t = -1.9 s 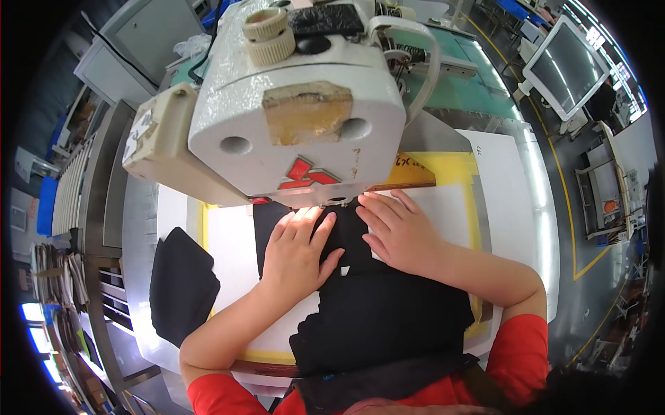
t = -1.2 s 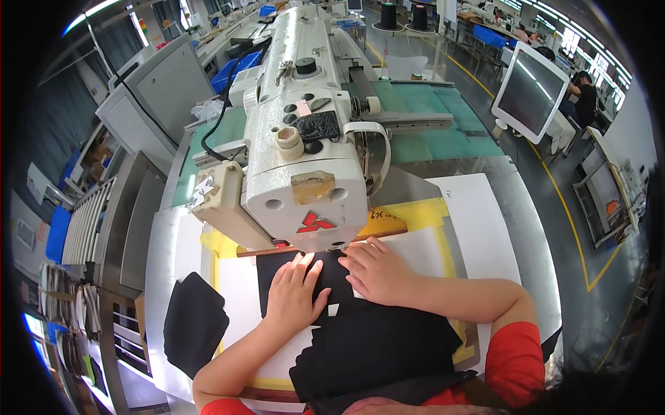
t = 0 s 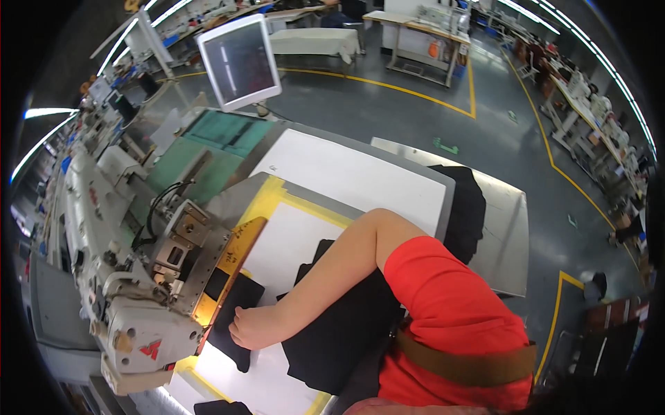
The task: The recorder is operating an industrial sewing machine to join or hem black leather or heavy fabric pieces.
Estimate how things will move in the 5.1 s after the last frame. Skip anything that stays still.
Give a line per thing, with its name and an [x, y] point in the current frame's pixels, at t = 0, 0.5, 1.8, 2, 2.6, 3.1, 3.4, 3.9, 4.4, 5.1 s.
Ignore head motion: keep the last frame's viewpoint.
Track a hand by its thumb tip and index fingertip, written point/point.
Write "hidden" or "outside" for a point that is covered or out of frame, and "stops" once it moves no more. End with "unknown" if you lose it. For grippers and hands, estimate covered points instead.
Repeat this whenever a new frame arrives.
black fabric piece: hidden hidden [253, 412] [227, 397] [225, 314] [223, 304] stops
left hand: [187, 384]/[176, 385] [191, 379]/[179, 377] outside [206, 386]/[204, 387] [243, 376]/[225, 367] [264, 332]/[229, 314] [263, 334]/[230, 315] [262, 337]/[230, 318] [262, 341]/[231, 323] [266, 340]/[236, 323]
right hand: [249, 335]/[242, 327] [263, 286]/[248, 270] [276, 330]/[245, 334] [261, 368]/[245, 376] [261, 288]/[246, 288] [271, 305]/[244, 283] [271, 307]/[243, 283] [271, 309]/[248, 282] [274, 316]/[249, 289] [275, 311]/[251, 285]

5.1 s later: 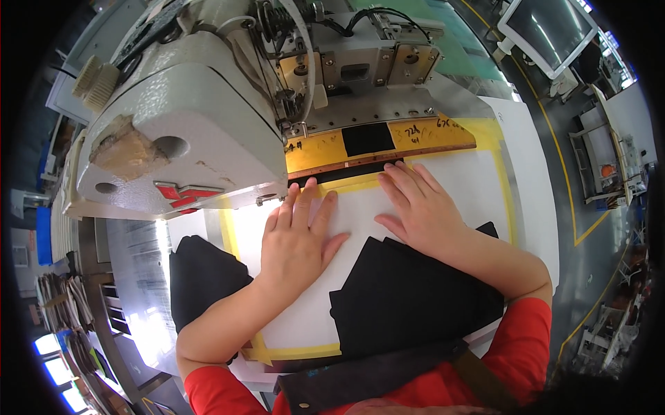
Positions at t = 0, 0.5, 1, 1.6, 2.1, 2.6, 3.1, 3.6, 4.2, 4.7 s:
black fabric piece: hidden [396, 277] [383, 292] [368, 235] [359, 228] [359, 229] [357, 227] [359, 217] [344, 221] [352, 214]
left hand: [338, 235]/[329, 194] [357, 259]/[359, 220] [338, 281]/[327, 274] [342, 254]/[331, 239] [332, 238]/[317, 199] [331, 239]/[316, 198] [333, 235]/[317, 193] [331, 236]/[314, 193] stops
right hand: [379, 219]/[386, 176] [399, 259]/[401, 236] [379, 267]/[378, 256] [337, 198]/[348, 192] [315, 177]/[335, 175] [319, 181]/[331, 172] [327, 180]/[348, 171] [380, 165]/[398, 160] [348, 219]/[332, 188] [396, 222]/[390, 182]

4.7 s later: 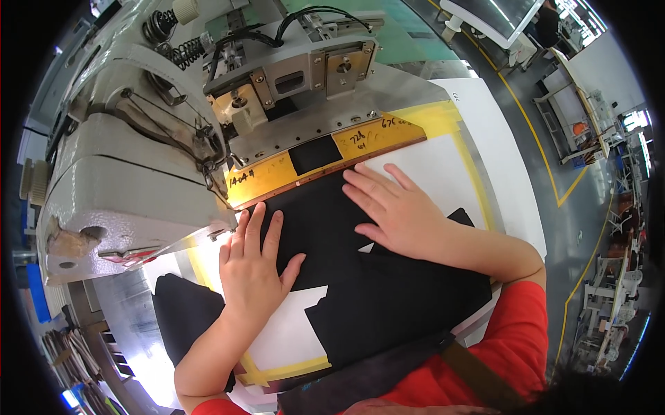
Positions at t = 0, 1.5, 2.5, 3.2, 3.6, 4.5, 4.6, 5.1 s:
left hand: [295, 255]/[277, 212] [307, 260]/[280, 216] [298, 258]/[276, 216] [298, 248]/[273, 216] [302, 246]/[277, 215] [339, 235]/[325, 193] [338, 235]/[325, 193] [349, 225]/[327, 190]
right hand: [361, 227]/[348, 188] [350, 229]/[335, 185] [346, 231]/[330, 186] [349, 231]/[334, 190] [364, 226]/[352, 187] [368, 222]/[353, 186] [368, 221]/[353, 187] [374, 215]/[354, 183]

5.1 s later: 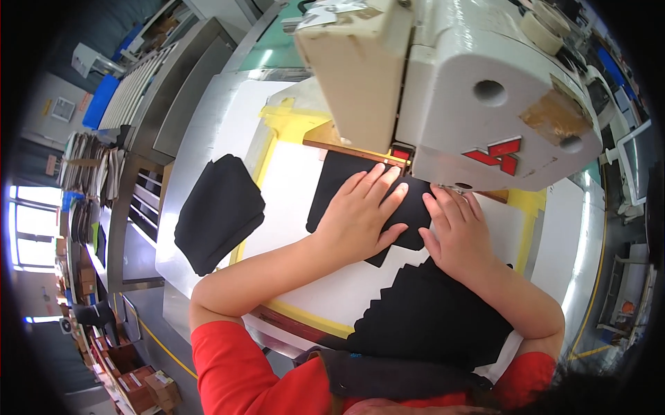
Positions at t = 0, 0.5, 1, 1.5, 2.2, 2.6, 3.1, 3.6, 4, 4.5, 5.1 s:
black fabric piece: [366, 207] [370, 201] [397, 203] [423, 187] [548, 347] hidden hidden hidden hidden hidden hidden
black fabric piece: hidden [224, 203] [216, 203] [286, 199] [282, 173] [291, 181] [297, 194] stops
large fanned stack of black fabric pieces: [431, 316] [431, 316] [431, 316] [431, 316] [431, 316] [431, 316] [446, 302] [442, 301] [439, 302] [380, 284] [361, 289]
left hand: [401, 224]/[405, 184] [234, 170]/[219, 159] [190, 177]/[188, 172] [265, 191]/[266, 183] [285, 142]/[281, 133] [293, 149]/[292, 136] [406, 296]/[437, 252] [418, 288]/[447, 239] [415, 293]/[449, 246] [362, 278]/[396, 227] [291, 176]/[281, 151]
right hand: [425, 232]/[429, 195] [379, 270]/[373, 228] [405, 233]/[394, 211] [445, 214]/[441, 194] [541, 359]/[546, 352] [549, 330]/[550, 326] [474, 281]/[505, 266] [476, 273]/[508, 248] [472, 288]/[495, 262] [413, 289]/[417, 276] [332, 217]/[321, 201]

